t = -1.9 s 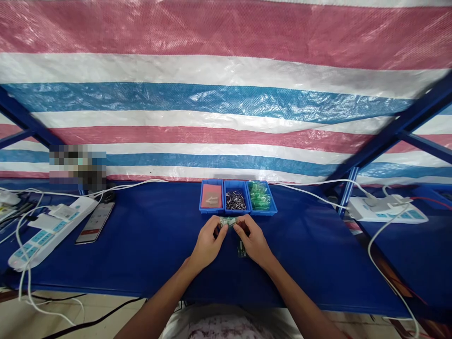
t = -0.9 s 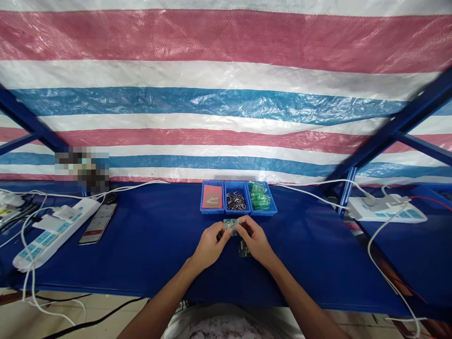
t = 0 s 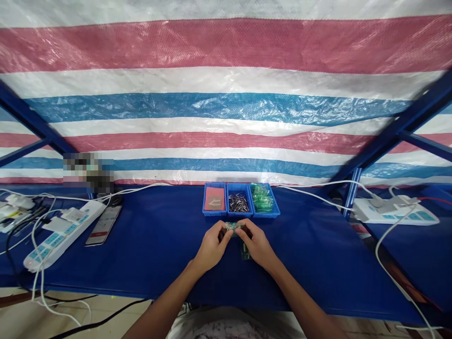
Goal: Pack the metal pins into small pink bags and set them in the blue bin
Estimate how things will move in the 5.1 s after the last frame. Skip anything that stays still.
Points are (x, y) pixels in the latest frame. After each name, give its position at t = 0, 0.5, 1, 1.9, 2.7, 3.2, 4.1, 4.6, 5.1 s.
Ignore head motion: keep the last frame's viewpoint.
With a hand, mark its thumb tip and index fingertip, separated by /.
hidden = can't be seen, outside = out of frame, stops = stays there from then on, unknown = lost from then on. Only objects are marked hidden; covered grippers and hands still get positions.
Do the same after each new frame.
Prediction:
small green bag of pins: (232, 227) (234, 227) (233, 226) (233, 226) (235, 228) (271, 210) (262, 201) hidden hidden
small green bag of pins: (245, 252) (245, 252) (245, 252) (245, 252) (245, 252) (245, 252) (245, 252) (245, 249) (238, 242)
left hand: (232, 230)/(227, 237) (233, 231)/(228, 238) (230, 228)/(232, 226) (228, 226)/(230, 230) (229, 226)/(229, 235) (230, 227)/(232, 235) (234, 232)/(234, 238) (252, 272)/(248, 246) (237, 240)/(238, 242)
right hand: (237, 227)/(236, 230) (238, 227)/(238, 232) (239, 226)/(238, 224) (240, 226)/(238, 227) (239, 230)/(234, 224) (277, 215)/(272, 209) (262, 217)/(257, 208) (253, 222)/(246, 217) (248, 224)/(242, 221)

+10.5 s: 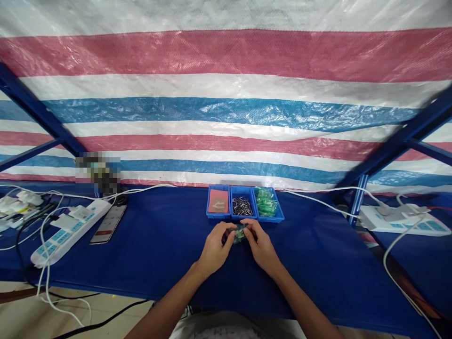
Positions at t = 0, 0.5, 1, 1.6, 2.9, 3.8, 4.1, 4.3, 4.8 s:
right hand: (246, 229)/(241, 223) (246, 229)/(241, 223) (246, 229)/(241, 222) (244, 231)/(240, 218) (238, 235)/(239, 238) (241, 234)/(245, 241) (243, 234)/(247, 242) (242, 234)/(246, 241) (244, 236)/(244, 240)

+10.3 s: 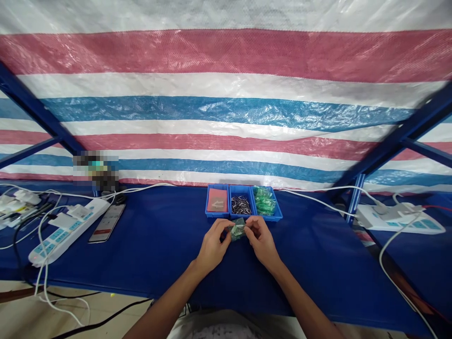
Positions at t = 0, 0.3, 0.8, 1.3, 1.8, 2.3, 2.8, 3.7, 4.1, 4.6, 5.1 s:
small green bag of pins: (238, 229) (239, 231) (235, 228) (240, 227) (241, 227) (239, 227) (269, 215) (265, 203) hidden hidden hidden
small green bag of pins: hidden hidden hidden hidden hidden hidden (247, 228) (247, 228) (247, 228) (245, 231) (239, 240)
left hand: (232, 232)/(236, 225) (234, 234)/(237, 227) (232, 229)/(235, 232) (235, 234)/(238, 234) (236, 234)/(239, 231) (229, 234)/(236, 232) (234, 235)/(242, 221) (237, 241)/(247, 232) (238, 240)/(247, 232) (242, 244)/(243, 241) (237, 236)/(238, 235)
right hand: (246, 226)/(247, 225) (245, 227)/(244, 228) (243, 228)/(242, 231) (246, 224)/(246, 220) (248, 223)/(244, 229) (243, 228)/(242, 227) (269, 219)/(265, 215) (271, 220)/(270, 206) (258, 221)/(257, 205) (253, 226)/(247, 223) (245, 231)/(240, 229)

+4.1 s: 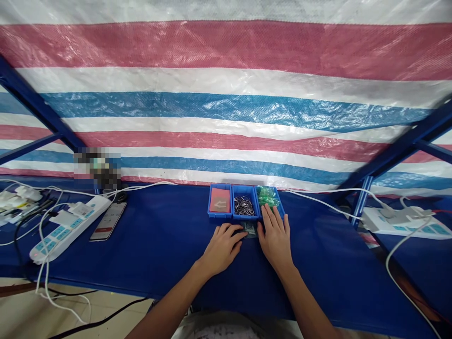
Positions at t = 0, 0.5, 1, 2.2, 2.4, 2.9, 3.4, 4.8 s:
small green bag of pins: (249, 229) (247, 232) (241, 242) (237, 239) (238, 237) (238, 236) stops
left hand: (240, 242)/(249, 234) (244, 245)/(245, 243) (239, 237)/(240, 237) (242, 244)/(242, 229) stops
right hand: (260, 222)/(260, 206) (255, 227)/(249, 224) (247, 232)/(242, 230) (248, 233)/(245, 237) (248, 232)/(245, 237) (244, 233)/(243, 237) (241, 235)/(241, 239) (242, 235)/(239, 239)

